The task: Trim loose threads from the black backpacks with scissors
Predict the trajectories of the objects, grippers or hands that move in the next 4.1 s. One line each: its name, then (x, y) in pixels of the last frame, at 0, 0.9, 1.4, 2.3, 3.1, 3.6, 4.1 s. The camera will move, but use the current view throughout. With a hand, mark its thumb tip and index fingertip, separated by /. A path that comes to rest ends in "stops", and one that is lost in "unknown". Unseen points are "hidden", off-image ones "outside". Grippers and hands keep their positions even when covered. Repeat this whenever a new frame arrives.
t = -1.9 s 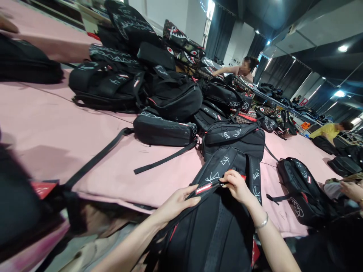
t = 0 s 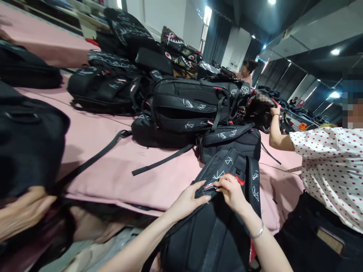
black backpack with white doodles: (211, 221) (212, 219) (212, 218) (220, 219) (221, 220) stops
red-handled scissors: (228, 182) (232, 190) (225, 186) (233, 208) (234, 209) (234, 207) (234, 205)
left hand: (210, 199)/(210, 184) (205, 203)/(204, 187) (201, 201)/(205, 189) (216, 203)/(209, 189) stops
right hand: (219, 188)/(214, 188) (230, 191)/(231, 190) (223, 188)/(224, 187) (232, 205)/(230, 209) (232, 205)/(229, 207) (230, 204)/(229, 205) (230, 202)/(230, 204)

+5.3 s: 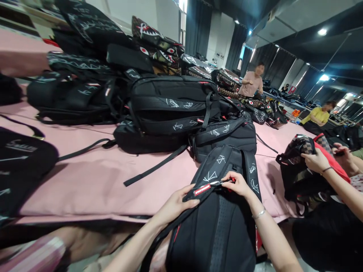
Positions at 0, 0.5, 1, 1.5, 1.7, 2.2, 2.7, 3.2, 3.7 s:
black backpack with white doodles: (216, 215) (217, 215) (218, 208) (219, 210) (218, 213) (214, 217) (213, 217) (213, 220) (216, 222)
red-handled scissors: (226, 181) (226, 178) (225, 176) (224, 177) (223, 178) (221, 180) (217, 182) (228, 202) (229, 204)
left hand: (200, 201)/(203, 187) (201, 200)/(205, 187) (201, 199)/(205, 187) (201, 198)/(206, 184) (202, 199)/(207, 186) (202, 200)/(207, 186) (202, 200)/(206, 187) (207, 201)/(213, 190) (213, 201)/(217, 188)
right hand: (222, 185)/(223, 183) (220, 184)/(221, 181) (219, 184)/(220, 180) (218, 184)/(218, 180) (217, 185)/(218, 181) (213, 186)/(215, 183) (208, 187)/(212, 185) (220, 206)/(220, 200) (220, 207)/(220, 199)

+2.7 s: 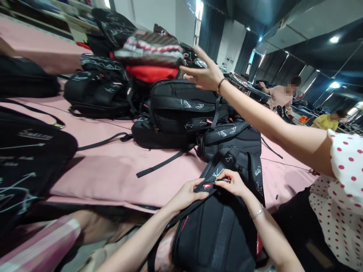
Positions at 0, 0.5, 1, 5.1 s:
black backpack with white doodles: (218, 213) (218, 215) (221, 218) (256, 201)
red-handled scissors: (223, 180) (234, 200) (234, 202) hidden
left hand: (209, 195)/(213, 184) (214, 196)/(219, 187) (219, 197)/(224, 185) outside
right hand: (215, 184)/(218, 182) (225, 202)/(226, 197) (225, 203)/(226, 196) unknown

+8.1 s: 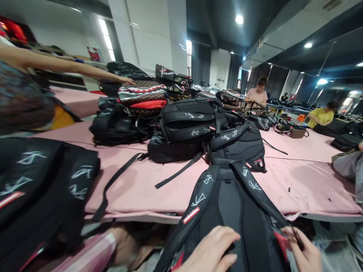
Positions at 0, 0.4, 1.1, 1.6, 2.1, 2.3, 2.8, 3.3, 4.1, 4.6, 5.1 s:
black backpack with white doodles: (230, 227) (225, 219) (229, 201) (237, 209) (249, 233) (254, 238) (249, 243) (254, 238) (247, 231) (243, 236) (244, 236)
red-handled scissors: (297, 236) (258, 205) (261, 166) (259, 174) (271, 179) (290, 209) (286, 241) (294, 242) (277, 227) (272, 186) (274, 176)
left hand: (229, 258)/(237, 239) (207, 168)/(205, 163) (226, 183)/(227, 183) (239, 206)/(239, 215) (256, 258)/(261, 264) (250, 233)/(254, 239) (245, 234)/(253, 237) (252, 240)/(260, 246) (250, 193)/(251, 200) (242, 196)/(243, 202) (242, 195)/(241, 200)
right hand: (285, 235)/(283, 232) (252, 203)/(249, 203) (262, 166)/(257, 165) (247, 184)/(249, 184) (261, 185)/(258, 186) (285, 234)/(278, 215) (283, 225)/(286, 238) (289, 227)/(294, 241) (268, 219)/(278, 228) (272, 190)/(271, 187) (261, 194)/(262, 192)

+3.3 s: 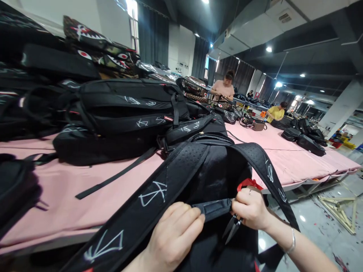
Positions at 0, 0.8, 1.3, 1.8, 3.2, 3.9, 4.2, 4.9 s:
black backpack with white doodles: (201, 221) (196, 217) (191, 223) (194, 223) (196, 168) (200, 160) stops
red-handled scissors: (238, 214) (224, 205) (223, 172) (226, 163) (202, 228) (206, 215) (209, 210) (206, 231)
left hand: (198, 222)/(205, 225) (202, 181)/(204, 188) (194, 186)/(196, 192) (194, 186)/(194, 191) (160, 156)/(162, 150) (196, 195)/(184, 178) (199, 184)/(186, 174) (196, 201)/(186, 190)
right hand: (235, 202)/(239, 213) (217, 201)/(226, 206) (223, 175)/(222, 173) (214, 181)/(215, 179) (205, 224)/(196, 217) (207, 210)/(201, 210) (209, 205)/(203, 205) (204, 220)/(202, 228)

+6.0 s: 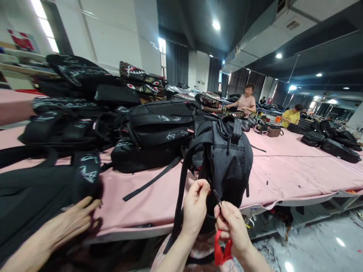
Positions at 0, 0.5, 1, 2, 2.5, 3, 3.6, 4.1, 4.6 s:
black backpack with white doodles: (222, 166) (223, 165) (221, 175) (215, 174) (204, 171) (205, 165) (209, 163) (210, 164) (202, 163)
red-handled scissors: (222, 227) (216, 223) (233, 216) (237, 244) (250, 194) (218, 241) (222, 221) (218, 228) (217, 236)
right hand: (223, 203)/(217, 216) (220, 198)/(214, 210) (230, 220)/(227, 209) (229, 241)/(230, 225) (247, 192)/(245, 181) (220, 236)/(210, 219) (217, 213)/(212, 217) (221, 223)/(213, 222) (217, 228)/(212, 234)

